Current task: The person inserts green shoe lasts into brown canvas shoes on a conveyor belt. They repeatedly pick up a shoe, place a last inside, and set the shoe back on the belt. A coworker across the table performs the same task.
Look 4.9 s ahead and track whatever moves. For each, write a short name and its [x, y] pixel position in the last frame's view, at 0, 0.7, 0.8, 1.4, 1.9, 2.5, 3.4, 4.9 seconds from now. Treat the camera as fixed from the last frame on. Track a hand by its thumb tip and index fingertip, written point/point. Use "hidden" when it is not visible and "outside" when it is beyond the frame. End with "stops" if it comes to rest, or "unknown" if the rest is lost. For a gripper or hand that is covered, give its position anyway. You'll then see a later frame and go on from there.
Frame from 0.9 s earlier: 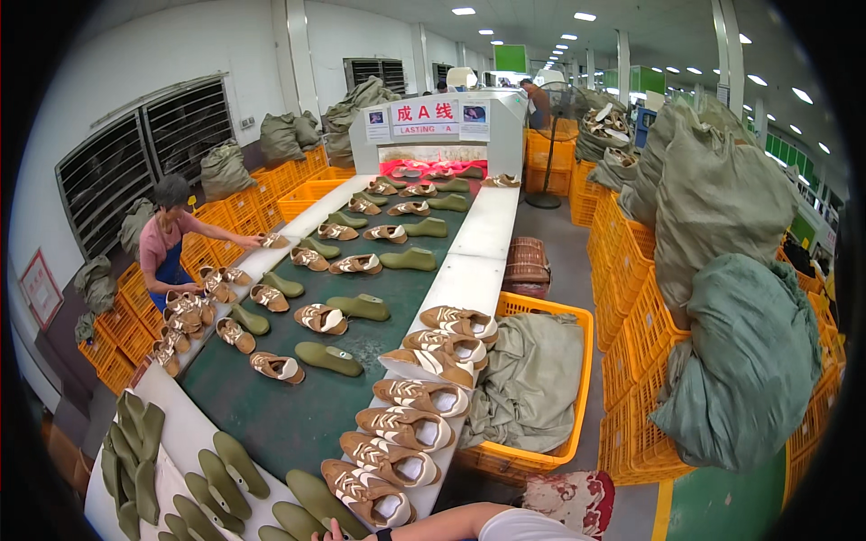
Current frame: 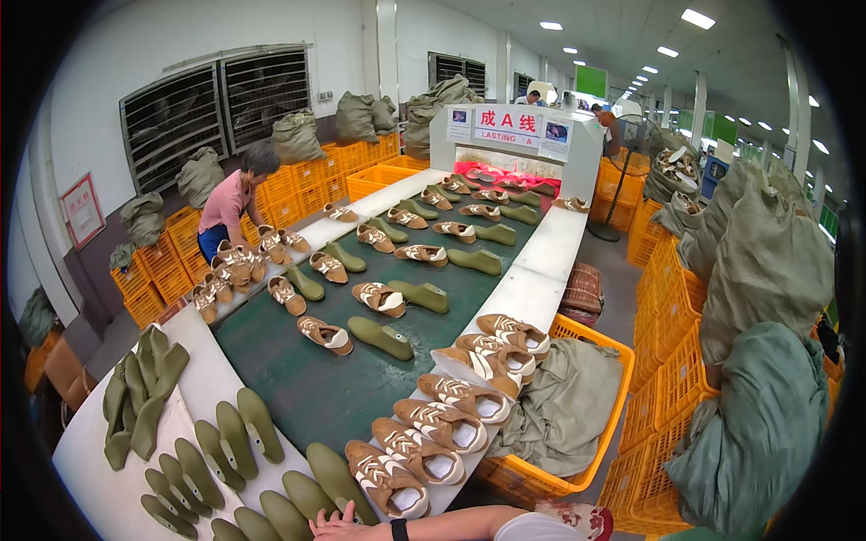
green shoe last: [260, 423] [260, 423] [260, 423] [260, 423] [260, 423] [260, 423] [268, 410] [324, 378]
left hand: [369, 515]/[356, 481] [363, 527]/[346, 497] [362, 527]/[346, 498] [351, 520]/[340, 490] [356, 531]/[348, 504] [379, 533]/[359, 503] [384, 537]/[358, 505] [235, 500]/[219, 484]
right hand: outside outside outside outside outside outside [278, 420]/[269, 410] [267, 423]/[261, 410]

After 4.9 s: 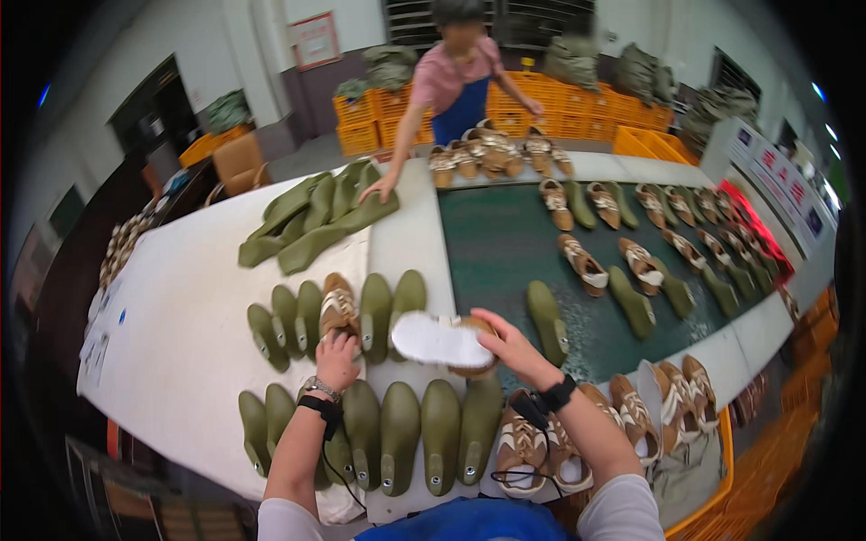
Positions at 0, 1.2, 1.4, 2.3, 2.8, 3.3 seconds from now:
brown shoe with white stripes: [444, 342] [517, 288] stops
brown shoe with white stripes: [338, 314] [389, 407] [446, 421] [446, 438] [443, 439] [359, 432]
left hand: [359, 367]/[355, 345] [393, 455]/[385, 441] [445, 465]/[442, 448] [439, 495]/[436, 473] [445, 496]/[431, 478] [394, 490]/[371, 476]
right hand: [476, 335]/[472, 313] [526, 336]/[514, 324] [499, 437]/[485, 412] [456, 499]/[453, 473] [452, 493]/[444, 470] [399, 343]/[396, 323]

